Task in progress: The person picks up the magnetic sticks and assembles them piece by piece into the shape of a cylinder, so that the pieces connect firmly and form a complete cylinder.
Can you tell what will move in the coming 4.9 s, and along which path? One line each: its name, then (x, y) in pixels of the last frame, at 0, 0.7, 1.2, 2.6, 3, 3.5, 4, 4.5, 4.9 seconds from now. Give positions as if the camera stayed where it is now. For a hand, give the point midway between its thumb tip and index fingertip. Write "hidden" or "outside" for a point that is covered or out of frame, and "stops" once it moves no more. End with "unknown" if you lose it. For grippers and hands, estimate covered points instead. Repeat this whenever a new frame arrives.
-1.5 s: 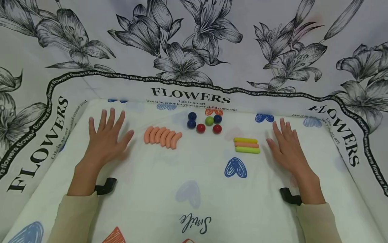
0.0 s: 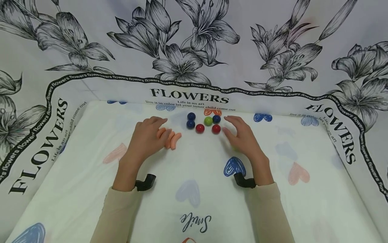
curved pink magnetic stick: (174, 140) (174, 140) (179, 137) (183, 144) (185, 145) (189, 144) (189, 147) (194, 149) (194, 148)
red magnetic ball: (216, 129) (216, 129) (216, 129) (215, 132) (215, 132) (214, 133) (211, 134) (209, 135) (205, 137)
left hand: (163, 126) (172, 135) (175, 138) (182, 146) (181, 148) (189, 143) (190, 143) (194, 145) (194, 144)
right hand: (219, 123) (211, 127) (210, 130) (209, 133) (209, 133) (208, 134) (206, 134) (205, 135) (201, 138)

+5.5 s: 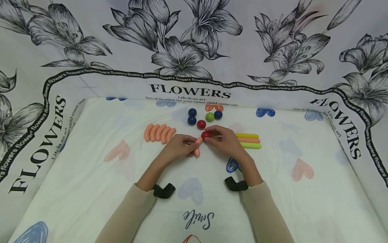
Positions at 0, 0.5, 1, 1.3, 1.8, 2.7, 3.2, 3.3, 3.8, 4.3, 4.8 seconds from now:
red magnetic ball: (201, 124) (201, 124) (201, 124) (201, 124) (202, 125) (202, 125) (202, 132) (203, 134) (202, 151) (203, 157) (202, 158)
right hand: (201, 136) (200, 136) (204, 126) (200, 121) (194, 124) (196, 125) (197, 133) (197, 135) (196, 152) (197, 158) (196, 161)

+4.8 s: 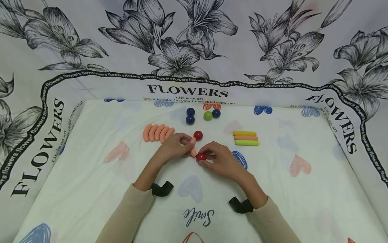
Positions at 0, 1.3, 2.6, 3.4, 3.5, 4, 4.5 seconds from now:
curved pink magnetic stick: (192, 148) (194, 149) (196, 151) (198, 153) (198, 153) (200, 155) (201, 155)
red magnetic ball: (198, 136) (197, 136) (196, 137) (194, 138) (194, 139) (193, 142) (194, 143)
red magnetic ball: (201, 157) (203, 158) (208, 158) (210, 157) (211, 157) (214, 156) (216, 154)
left hand: (189, 143) (189, 143) (190, 145) (189, 148) (188, 149) (171, 137) (160, 129)
right hand: (195, 160) (196, 160) (199, 160) (202, 160) (203, 159) (206, 157) (208, 156)

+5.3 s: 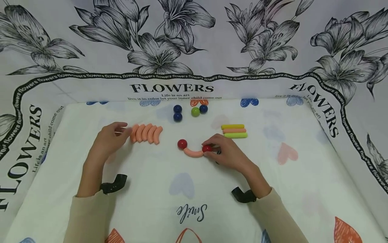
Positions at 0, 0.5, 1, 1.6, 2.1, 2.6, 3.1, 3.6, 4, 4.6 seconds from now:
curved pink magnetic stick: (133, 133) (133, 133) (134, 132) (133, 133) (126, 131) (153, 127) (178, 130) (178, 133) (178, 134) (178, 139)
red magnetic ball: (182, 144) (182, 145) (182, 146) (181, 146) (181, 146) (180, 147) (180, 148) (180, 148) (180, 149) (181, 153)
left hand: (124, 127) (126, 129) (128, 130) (127, 132) (123, 127) (151, 124) (177, 129) (176, 131) (176, 132) (177, 136)

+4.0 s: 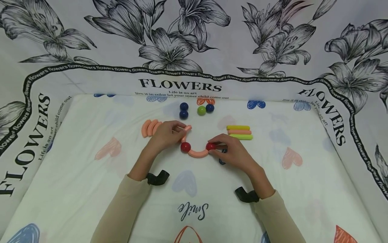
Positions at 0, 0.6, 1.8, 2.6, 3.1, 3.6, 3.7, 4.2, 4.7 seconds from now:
right hand: (205, 148) (205, 145) (206, 144) (210, 125) (202, 114) (193, 109) (192, 110) (193, 113) (192, 116)

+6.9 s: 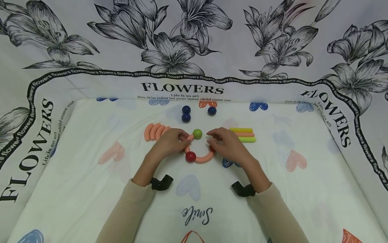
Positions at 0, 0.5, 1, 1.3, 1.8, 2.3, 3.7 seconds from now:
curved pink magnetic stick: (206, 159) (204, 159) (208, 157) (210, 156) (212, 153) (214, 153) (215, 141)
curved pink magnetic stick: (187, 142) (187, 143) (188, 146) (189, 148) (190, 152) (192, 155) (196, 155)
red magnetic ball: (190, 157) (190, 157) (194, 158) (197, 159) (200, 160) (204, 160) (212, 156)
red magnetic ball: (212, 148) (213, 146) (214, 143) (214, 140) (213, 139) (211, 138) (208, 133)
green magnetic ball: (197, 134) (197, 134) (195, 134) (193, 134) (191, 137) (189, 139) (189, 143)
left hand: (186, 141) (186, 140) (184, 143) (185, 146) (182, 149) (181, 154) (172, 147)
right hand: (203, 139) (204, 149) (206, 144) (207, 142) (207, 139) (206, 138) (204, 157)

